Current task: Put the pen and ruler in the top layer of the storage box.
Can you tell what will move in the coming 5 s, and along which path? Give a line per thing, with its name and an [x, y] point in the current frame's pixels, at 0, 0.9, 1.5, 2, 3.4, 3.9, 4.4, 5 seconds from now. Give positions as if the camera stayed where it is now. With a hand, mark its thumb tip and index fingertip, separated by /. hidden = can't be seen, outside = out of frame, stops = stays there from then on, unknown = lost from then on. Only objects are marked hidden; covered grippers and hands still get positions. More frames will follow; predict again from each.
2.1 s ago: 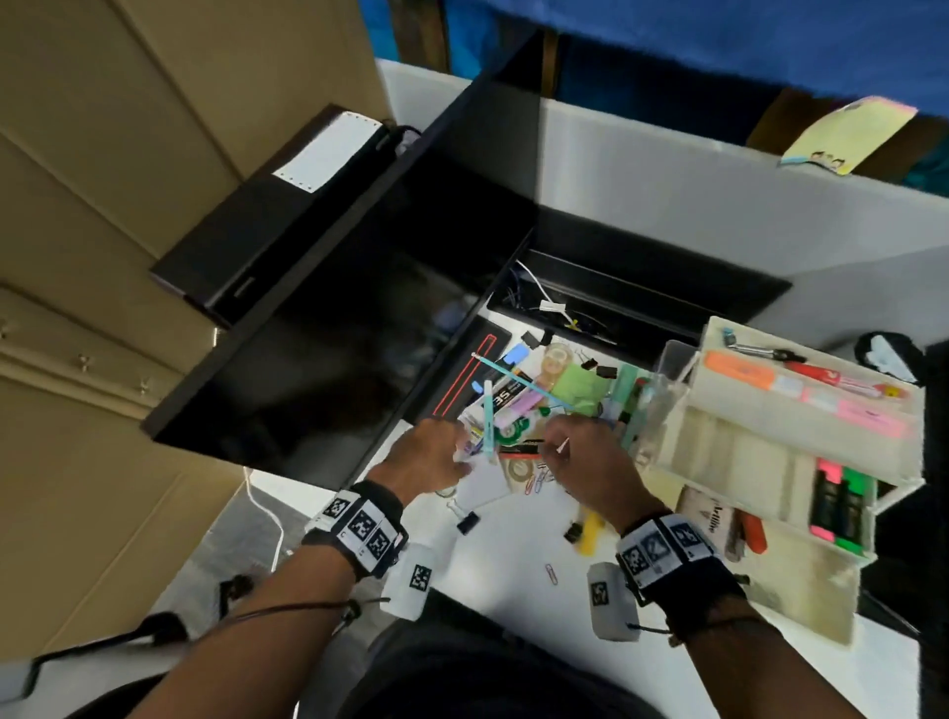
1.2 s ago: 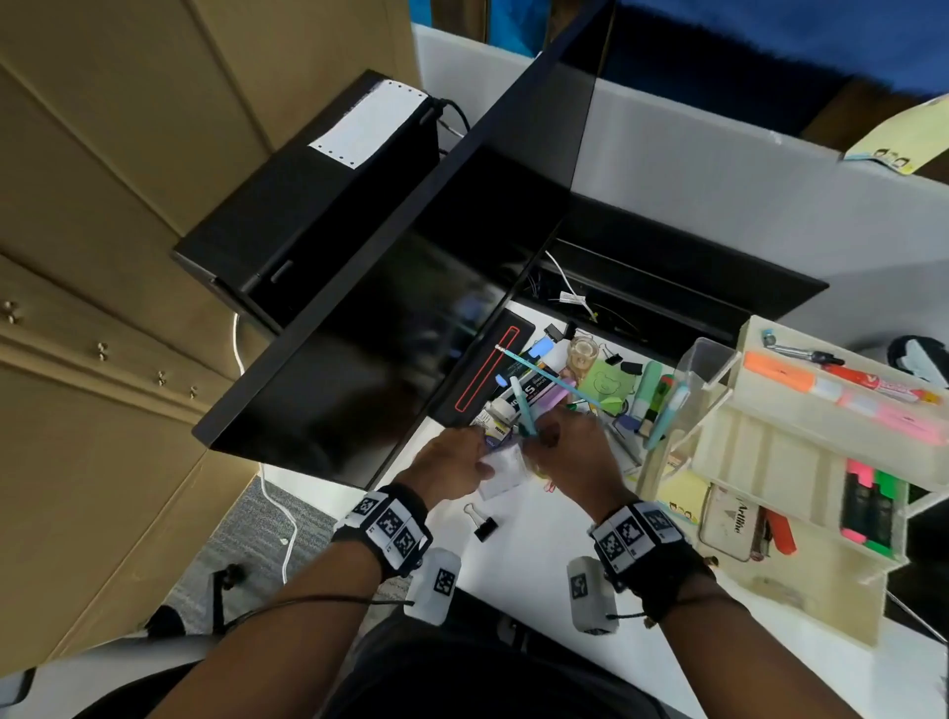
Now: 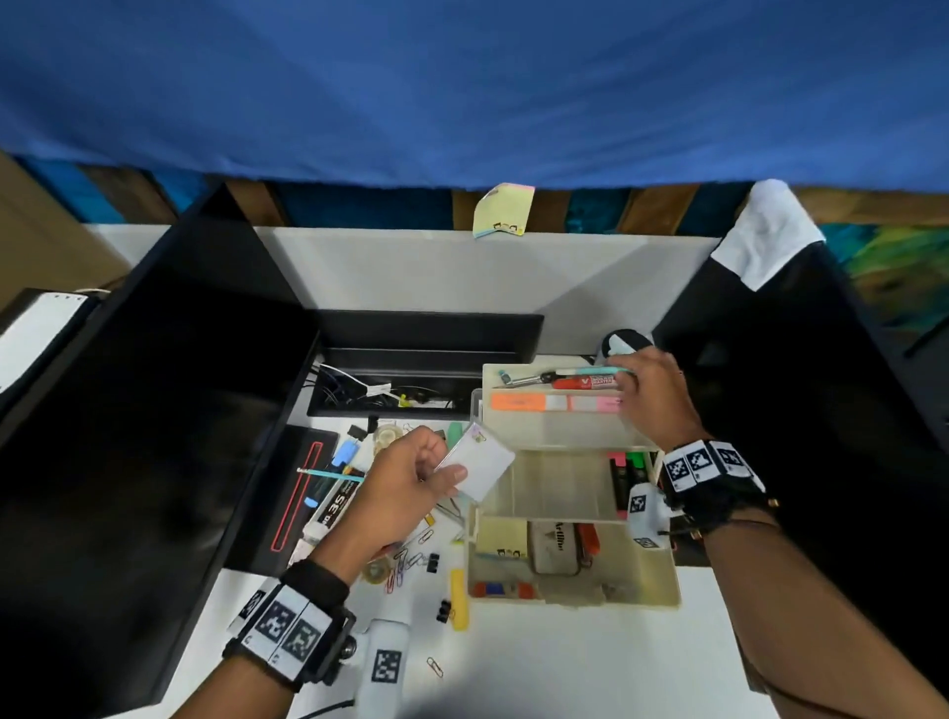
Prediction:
white note pad: [477, 460] [492, 552] [521, 539] [500, 538] hidden hidden hidden hidden
long thin turquoise pencil: [332, 474] [332, 474] [332, 474] [332, 474] [335, 473] [340, 468] [555, 361] [555, 370]
black and white staple box: [335, 504] [335, 504] [335, 504] [335, 504] [335, 504] [316, 510] [348, 472] [466, 452]
left hand: [459, 470]/[441, 470] [473, 557]/[459, 557] [491, 593]/[483, 590] [410, 582]/[404, 582] [333, 536]/[317, 517] [308, 548]/[302, 541] [334, 520]/[324, 516] [441, 493]/[436, 482]
right hand: [626, 377]/[608, 365] [538, 519]/[552, 541] [536, 558]/[538, 575] [514, 544]/[522, 558] [392, 486]/[379, 478] [397, 478]/[383, 472] [619, 382]/[598, 371] [612, 374]/[597, 373]

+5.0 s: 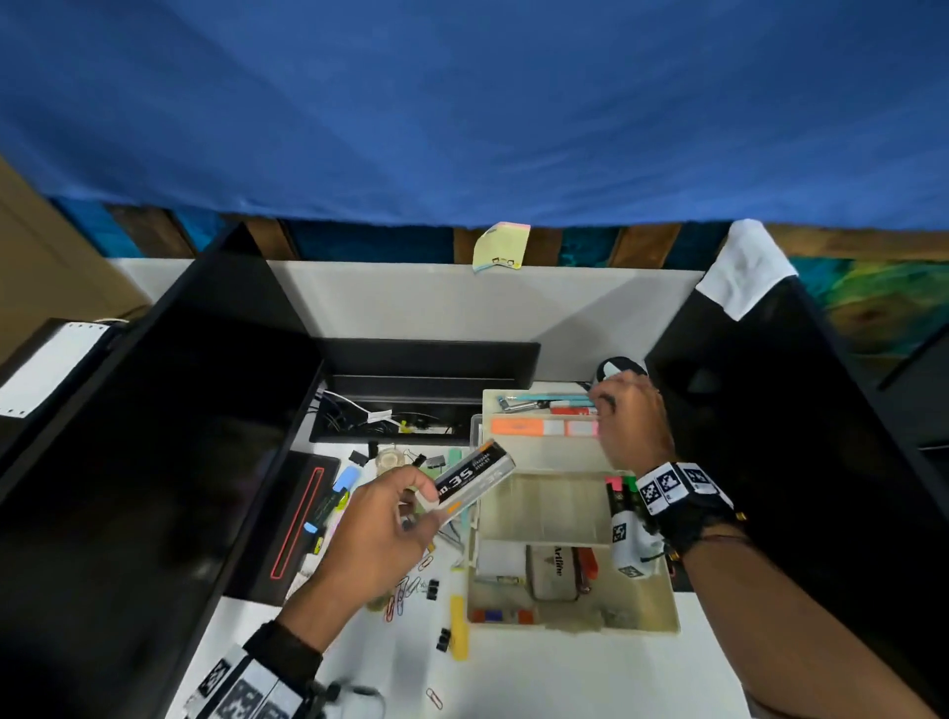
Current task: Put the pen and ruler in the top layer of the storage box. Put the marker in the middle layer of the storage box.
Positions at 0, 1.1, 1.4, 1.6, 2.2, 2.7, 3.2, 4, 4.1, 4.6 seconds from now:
black and white staple box: [467, 474] [636, 607] [618, 580] [616, 577] [617, 570] [634, 569] [634, 566] [633, 566] [640, 575] [633, 563]
left hand: [442, 515]/[437, 504] [623, 682]/[623, 629] [599, 646]/[598, 601] [590, 642]/[593, 597] [612, 599]/[609, 580] [627, 613]/[633, 589] [602, 615]/[599, 616] [586, 627]/[601, 606] [604, 645]/[621, 609] [607, 638]/[618, 622]
right hand: [606, 400]/[592, 399] [642, 602]/[626, 616] [623, 569]/[618, 590] [621, 573]/[626, 576] [623, 557]/[628, 567] [619, 590]/[632, 583] [626, 606]/[635, 599] [647, 577]/[643, 582] [662, 579]/[656, 581] [638, 586]/[637, 592]

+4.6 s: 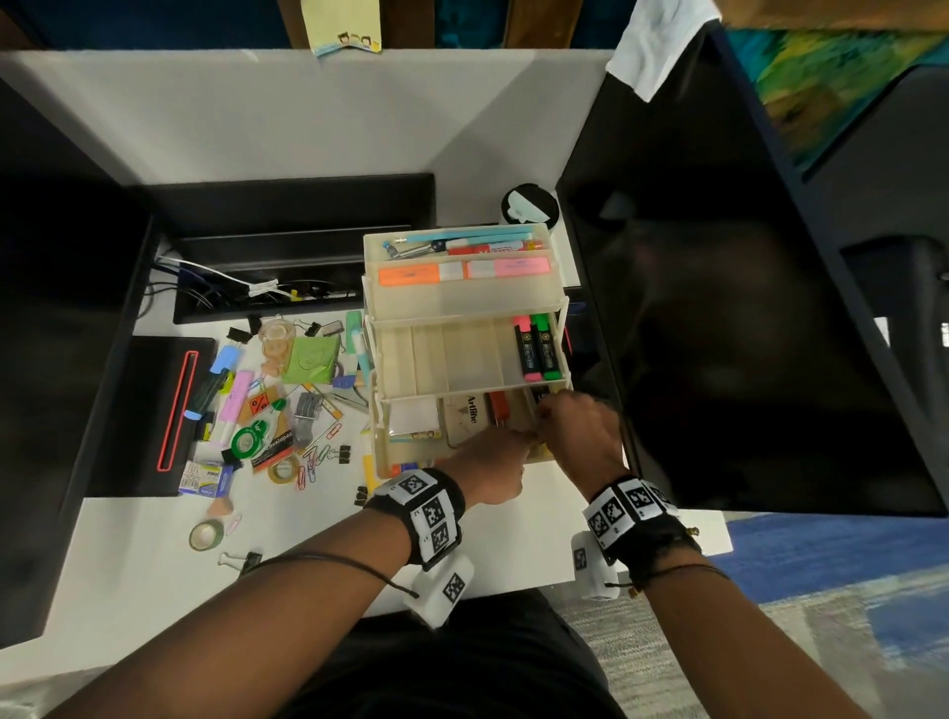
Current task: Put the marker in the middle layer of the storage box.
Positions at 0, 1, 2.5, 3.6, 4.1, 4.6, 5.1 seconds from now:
black and white staple box: [541, 399] hidden [545, 404] [542, 414] stops
left hand: [517, 468]/[529, 453] [521, 470]/[528, 450] [517, 472]/[535, 410] [522, 477]/[521, 450] [508, 489]/[532, 415] [516, 489]/[535, 421] [510, 480]/[521, 458]
right hand: [546, 418]/[545, 424] [531, 415]/[538, 412] [557, 419]/[561, 418] [529, 443]/[551, 436] [553, 437]/[550, 437] [552, 439]/[554, 438] [561, 444]/[546, 440]

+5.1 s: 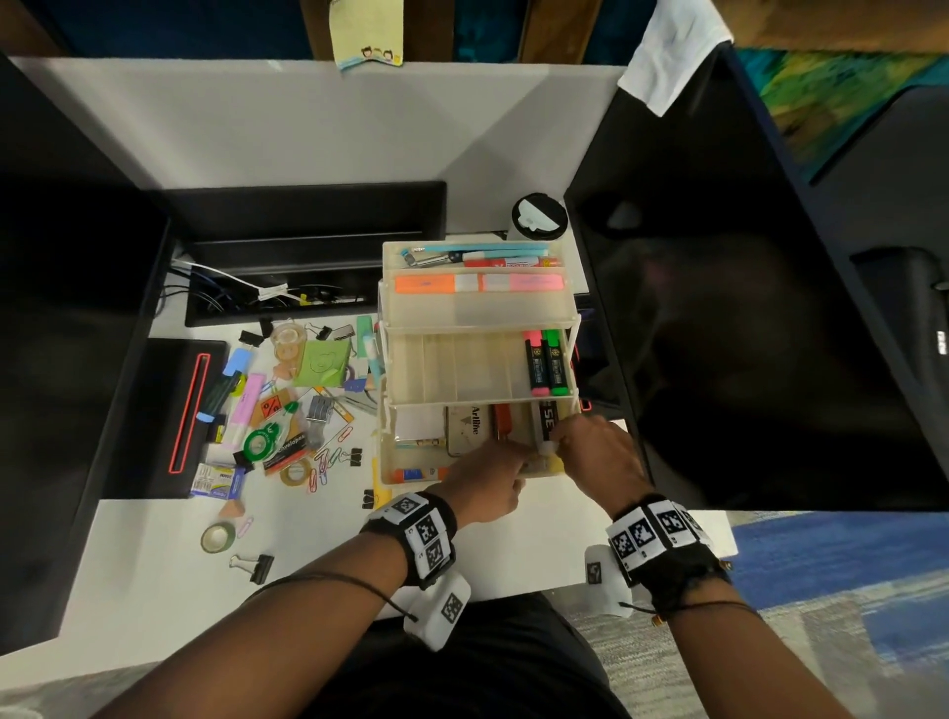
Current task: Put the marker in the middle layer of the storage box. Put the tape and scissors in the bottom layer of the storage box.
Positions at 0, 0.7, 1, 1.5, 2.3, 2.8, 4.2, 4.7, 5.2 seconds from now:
small blue stapler: [319, 408] [319, 408] [319, 408] [319, 408] [444, 417] [537, 416] hidden hidden hidden
pastel blue highlighter: hidden hidden hidden hidden hidden hidden hidden [346, 341] [382, 310]
left hand: [521, 483]/[531, 462] [267, 471]/[274, 469] [253, 494]/[262, 482] [265, 476]/[275, 466] [425, 441]/[434, 450] [432, 447]/[443, 441] [378, 385]/[374, 356] [355, 351]/[364, 327] [367, 330]/[366, 301]
right hand: [572, 448]/[557, 443] [338, 427]/[333, 428] [339, 406]/[341, 392] [340, 412]/[330, 383] [444, 436]/[434, 442] [530, 411]/[540, 450] [400, 386]/[392, 386] [365, 371]/[367, 341] [404, 329]/[394, 330]

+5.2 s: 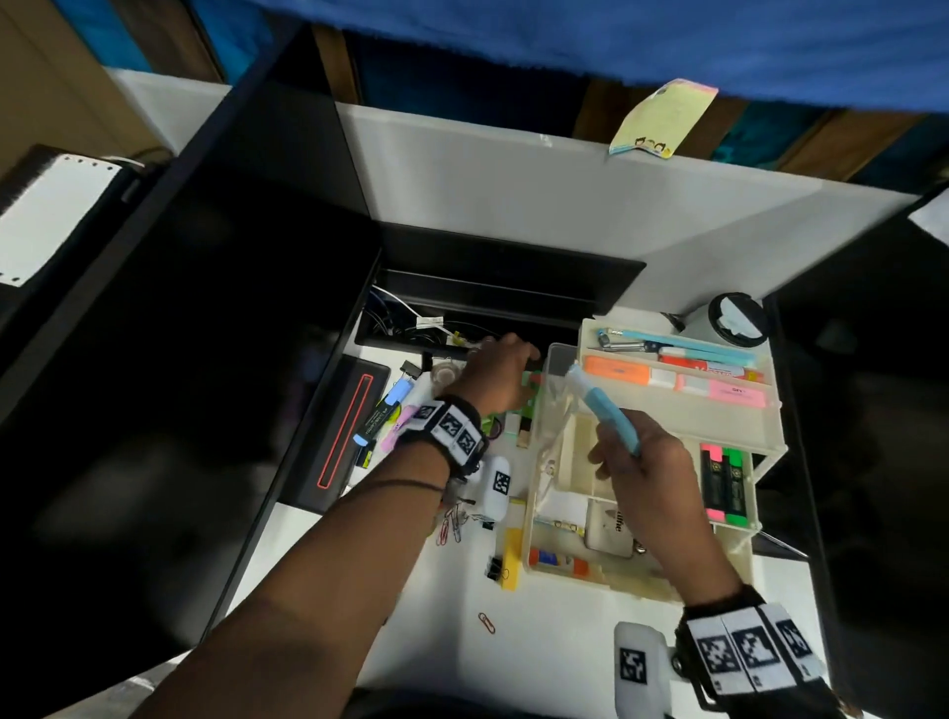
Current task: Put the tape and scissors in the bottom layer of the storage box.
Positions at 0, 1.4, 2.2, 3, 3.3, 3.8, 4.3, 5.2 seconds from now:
pastel blue highlighter: [603, 406] [719, 416] [724, 414] [733, 415] stops
green-handled paintbrush: [528, 405] hidden [609, 338] [631, 384] [616, 378] [703, 403] [748, 364] [747, 353]
left hand: [531, 394]/[533, 362] [528, 408]/[521, 412] [576, 346]/[592, 339] [593, 371]/[597, 355] [556, 339]/[557, 342] [527, 421]/[510, 404] [505, 343]/[498, 360] [502, 416]/[521, 414]
right hand: [610, 426]/[597, 423] [746, 421]/[748, 411] [716, 402]/[761, 398] [672, 388]/[676, 360] [643, 386]/[634, 377] [728, 413]/[716, 404] [771, 376]/[765, 369] [781, 364]/[767, 353]

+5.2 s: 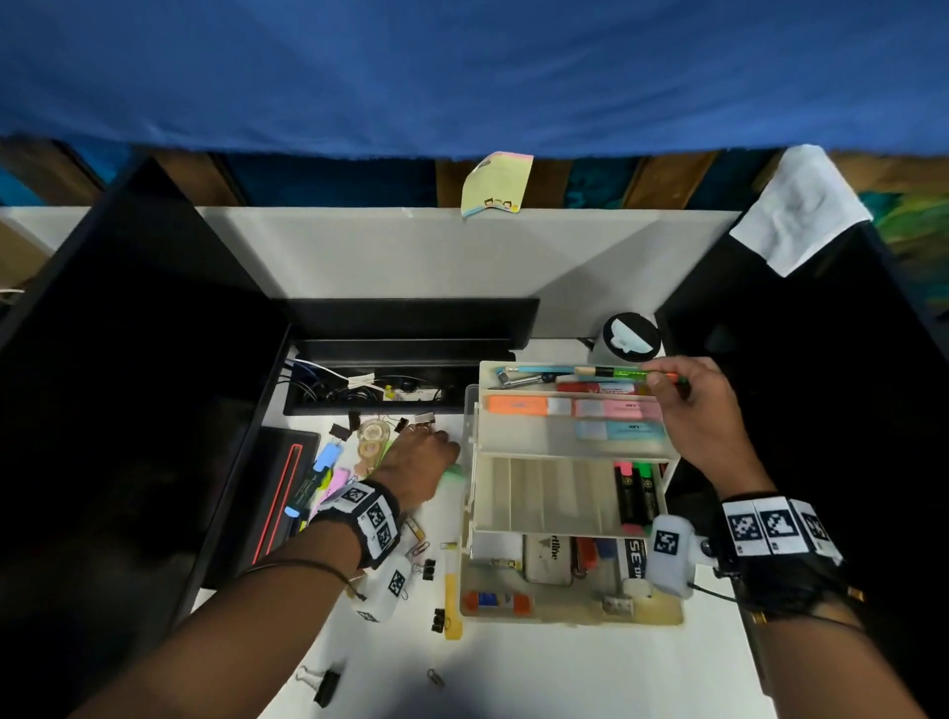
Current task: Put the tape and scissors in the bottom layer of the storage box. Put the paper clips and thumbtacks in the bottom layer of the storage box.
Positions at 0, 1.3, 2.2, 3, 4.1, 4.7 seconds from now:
green-handled paintbrush: [626, 372] [578, 379] stops
pastel green highlighter: [451, 468] [543, 434] [523, 432] stops
clear tape roll: [374, 433] [374, 433] [374, 433] hidden [374, 488] [444, 561]
pastel purple highlighter: [335, 483] [335, 483] hidden hidden hidden [332, 523]
black highlighter with blue cap: [313, 479] [313, 479] hidden [281, 503] [284, 518] hidden
left hand: [427, 464]/[447, 459] [527, 444]/[525, 436] [354, 464]/[327, 429] [372, 496]/[357, 442] [392, 516]/[366, 489] [336, 546]/[335, 525]
right hand: [656, 378]/[644, 369] [616, 374]/[603, 368] [398, 439]/[391, 404] unknown

